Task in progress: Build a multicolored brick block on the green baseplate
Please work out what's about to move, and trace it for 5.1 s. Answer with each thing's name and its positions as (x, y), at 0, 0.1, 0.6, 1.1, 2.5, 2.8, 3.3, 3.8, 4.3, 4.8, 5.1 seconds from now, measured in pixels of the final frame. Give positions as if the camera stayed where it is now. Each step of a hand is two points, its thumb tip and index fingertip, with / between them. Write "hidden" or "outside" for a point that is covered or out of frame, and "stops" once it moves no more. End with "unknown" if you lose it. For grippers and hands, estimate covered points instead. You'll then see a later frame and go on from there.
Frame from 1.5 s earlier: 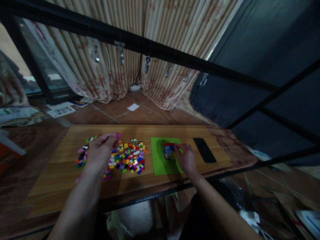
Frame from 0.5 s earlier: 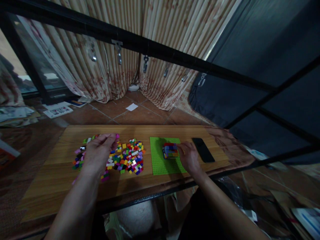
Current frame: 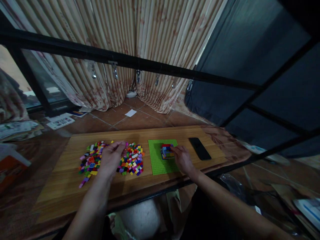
pink brick: (126, 144) (132, 146) (140, 150) (144, 153) (166, 154) (173, 148) (168, 144) (166, 147) stops
left hand: (129, 143)/(128, 144) (134, 145)/(133, 146) (143, 151)/(142, 153) (145, 154)/(146, 149) (171, 156)/(165, 152) (170, 149)/(167, 147) (155, 141)/(154, 139) (157, 143)/(155, 139) (164, 145)/(159, 139) stops
right hand: (175, 152)/(169, 149) (177, 151)/(173, 146) (162, 161)/(171, 147) (158, 156)/(167, 143) (170, 156)/(163, 153) (177, 150)/(171, 149) (170, 144)/(168, 144) (169, 145)/(165, 146) (166, 146)/(165, 145) (167, 143)/(165, 144) (166, 143)/(164, 144)

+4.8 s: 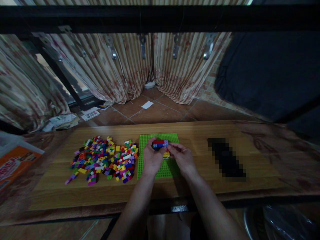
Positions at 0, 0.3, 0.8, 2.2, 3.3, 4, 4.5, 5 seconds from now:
white brick: hidden hidden hidden (127, 159) (124, 158) (150, 154) (174, 149) (167, 153)
left hand: (165, 147)/(158, 138) (165, 147)/(159, 138) (130, 143)/(128, 140) (67, 154)/(62, 152) (108, 157)/(110, 156) (151, 156)/(152, 153) (155, 151)/(158, 147) (163, 156)/(168, 155)
right hand: (168, 145)/(168, 145) (167, 145)/(167, 145) (176, 143)/(173, 144) (131, 158)/(128, 157) (128, 158)/(126, 159) (152, 156)/(149, 153) (177, 151)/(175, 151) (169, 157)/(167, 155)

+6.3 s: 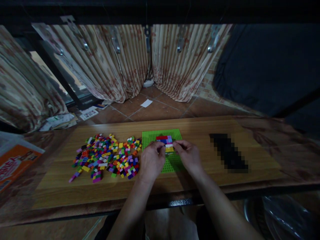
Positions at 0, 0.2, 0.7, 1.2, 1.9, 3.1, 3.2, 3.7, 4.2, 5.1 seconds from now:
left hand: (163, 148)/(166, 146) (163, 148)/(166, 146) (164, 145)/(167, 148) (151, 142)/(155, 144) (138, 148)/(142, 147) (146, 142)/(147, 141) (148, 142)/(148, 139) (164, 144)/(167, 144) stops

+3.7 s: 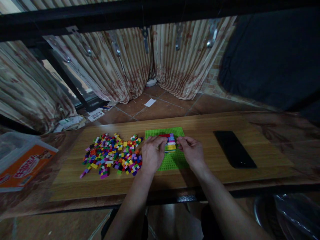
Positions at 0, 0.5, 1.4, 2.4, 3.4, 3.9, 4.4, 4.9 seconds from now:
left hand: (166, 141)/(170, 142) (168, 142)/(172, 143) (168, 141)/(171, 142) (168, 141)/(170, 141) (164, 151)/(170, 141) (126, 137)/(124, 131) (105, 141)/(103, 137) (103, 142)/(102, 138)
right hand: (179, 136)/(177, 141) (180, 136)/(177, 141) (179, 137)/(176, 142) (178, 137)/(175, 143) (177, 139)/(175, 142) (165, 150)/(162, 150) (150, 152)/(147, 144) (139, 155)/(133, 152)

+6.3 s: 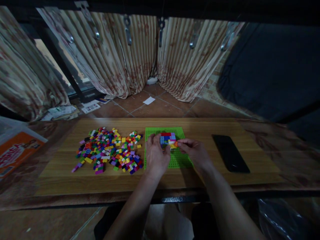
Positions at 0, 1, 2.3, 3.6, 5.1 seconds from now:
small orange brick: (176, 143) (166, 158) (175, 144) (172, 145) hidden
left hand: (167, 146)/(163, 134) (152, 138)/(149, 131) (168, 149)/(168, 144) (143, 136)/(144, 131) (142, 139)/(146, 138)
right hand: (177, 142)/(176, 143) (166, 162)/(165, 159) (176, 141)/(176, 145) (180, 141)/(181, 150) (156, 144)/(153, 140)

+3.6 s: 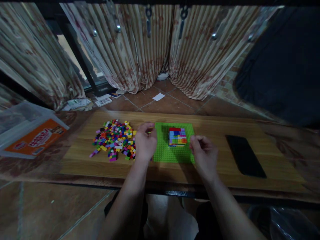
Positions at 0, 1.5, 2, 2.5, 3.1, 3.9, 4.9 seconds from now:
small lavender brick: hidden (165, 137) (181, 141) (180, 137) stops
left hand: (155, 130)/(156, 125) (153, 132)/(157, 132) (176, 144)/(179, 141) (177, 143)/(179, 143) stops
right hand: (192, 137)/(193, 145) (168, 138)/(164, 134) (184, 140)/(179, 138) (181, 136)/(182, 134) stops

